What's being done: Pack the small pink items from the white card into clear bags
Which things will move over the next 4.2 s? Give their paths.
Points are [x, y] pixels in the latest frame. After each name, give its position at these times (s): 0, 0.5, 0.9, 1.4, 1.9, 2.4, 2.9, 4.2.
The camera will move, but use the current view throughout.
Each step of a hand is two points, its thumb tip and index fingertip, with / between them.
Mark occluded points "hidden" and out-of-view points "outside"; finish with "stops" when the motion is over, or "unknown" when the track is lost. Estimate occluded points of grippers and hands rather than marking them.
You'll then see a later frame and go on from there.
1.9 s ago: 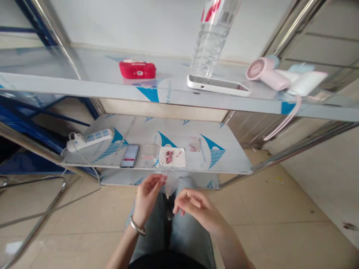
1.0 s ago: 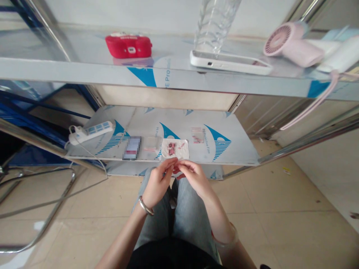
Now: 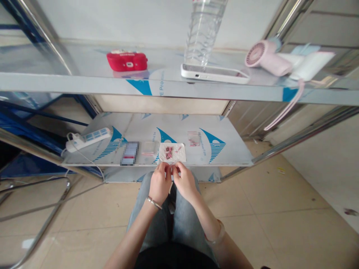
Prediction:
small clear zip bag: [172, 171] [172, 168] [173, 170] [170, 165] [161, 158] [160, 158] [166, 157] [167, 157]
left hand: [170, 168]/[171, 171] [169, 166]/[170, 168] [171, 171]/[176, 164] [175, 172]/[173, 157] [163, 155]/[161, 154] [161, 154]/[160, 152] [169, 152]/[169, 148] [170, 152]/[171, 147]
right hand: [174, 167]/[172, 172] [176, 166]/[174, 165] [175, 171]/[175, 163] [173, 166]/[169, 162] [175, 150]/[175, 149] [176, 151]/[175, 152] [172, 136]/[173, 137] [176, 142]/[176, 142]

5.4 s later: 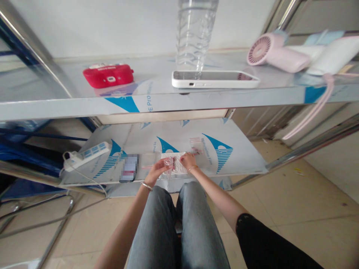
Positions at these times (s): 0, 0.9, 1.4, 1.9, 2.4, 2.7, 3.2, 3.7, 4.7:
right hand: [181, 159]/[181, 161] [170, 150]/[171, 152] [181, 159]/[178, 160] [181, 160]/[177, 160] [169, 154]/[168, 153] [181, 153]/[179, 151] [183, 159]/[183, 159] [171, 159]/[170, 159] unknown

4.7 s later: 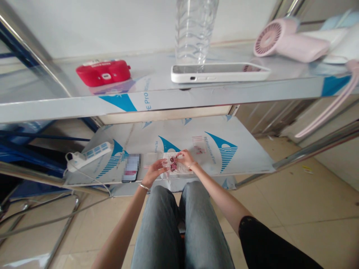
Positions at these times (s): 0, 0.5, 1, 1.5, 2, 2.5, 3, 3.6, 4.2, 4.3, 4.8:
small clear zip bag: [167, 172] [170, 175] [176, 200] [179, 197] [177, 214] [187, 220] [185, 227] [195, 233] [193, 217] [194, 211] [190, 193]
left hand: [169, 168]/[168, 161] [172, 171]/[173, 163] [168, 187]/[182, 188] [169, 187]/[172, 181] [167, 200]/[165, 192] [181, 209]/[179, 199] [180, 212]/[179, 203] [191, 210]/[191, 208] [189, 200]/[186, 204] [187, 195]/[185, 200] [183, 185]/[184, 185]

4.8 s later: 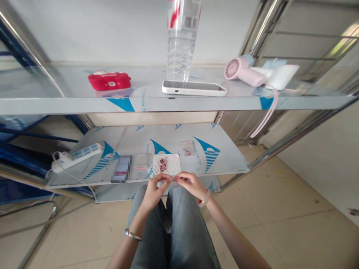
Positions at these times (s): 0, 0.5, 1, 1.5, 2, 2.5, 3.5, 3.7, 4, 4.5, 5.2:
small clear zip bag: [176, 185] [175, 185] [179, 183] [186, 171] [188, 155] [189, 149] stops
small clear zip bag: hidden hidden hidden hidden hidden hidden [142, 162] [143, 163] [156, 170] [140, 163] [160, 171]
left hand: [170, 178]/[171, 180] [173, 179]/[171, 182] [179, 179]/[173, 184] [185, 167]/[177, 170] [183, 153]/[182, 154] [172, 157]/[175, 154] [143, 167]/[137, 160] [141, 164]/[134, 161] [149, 169]/[150, 171] [135, 166]/[133, 164] [164, 175]/[165, 171]
right hand: [175, 179]/[173, 181] [175, 178]/[180, 184] [182, 178]/[187, 184] [187, 166]/[191, 172] [190, 152]/[192, 157] [192, 149]/[190, 147] [183, 181]/[181, 179] [181, 183]/[178, 180] [171, 183]/[169, 181] [169, 190]/[167, 186] [163, 180]/[161, 169]

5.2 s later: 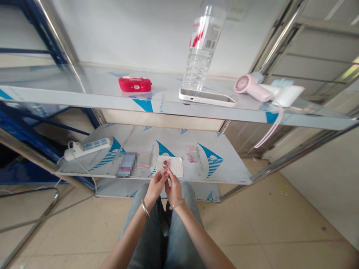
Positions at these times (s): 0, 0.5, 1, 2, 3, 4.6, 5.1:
small clear zip bag: [164, 170] [169, 177] [170, 177] [166, 186] [168, 186] [160, 176] [158, 170]
left hand: [168, 174]/[169, 171] [168, 177]/[170, 173] [169, 177]/[171, 177] [162, 179]/[161, 182] [172, 192]/[172, 179] [164, 182]/[162, 171] [162, 170]/[160, 162]
right hand: [166, 179]/[165, 168] [170, 173]/[168, 174] [171, 174]/[170, 177] [172, 182]/[171, 185] [167, 188]/[168, 184] [173, 161]/[169, 159] [172, 161]/[171, 163]

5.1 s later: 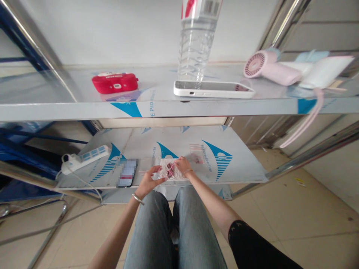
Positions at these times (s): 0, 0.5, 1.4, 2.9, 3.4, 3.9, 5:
small clear zip bag: [161, 178] [162, 175] [165, 171] [164, 174] [163, 173] [162, 175] [162, 176]
left hand: [165, 179]/[162, 168] [167, 172]/[165, 164] [168, 167]/[166, 162] [166, 170]/[164, 163] [164, 167]/[163, 161] [164, 171]/[162, 164] [163, 172]/[162, 165]
right hand: [176, 164]/[175, 166] [180, 162]/[178, 164] [165, 163]/[165, 163] [170, 160]/[170, 160] [169, 172]/[170, 172] [168, 174]/[167, 175] [167, 177]/[167, 178]

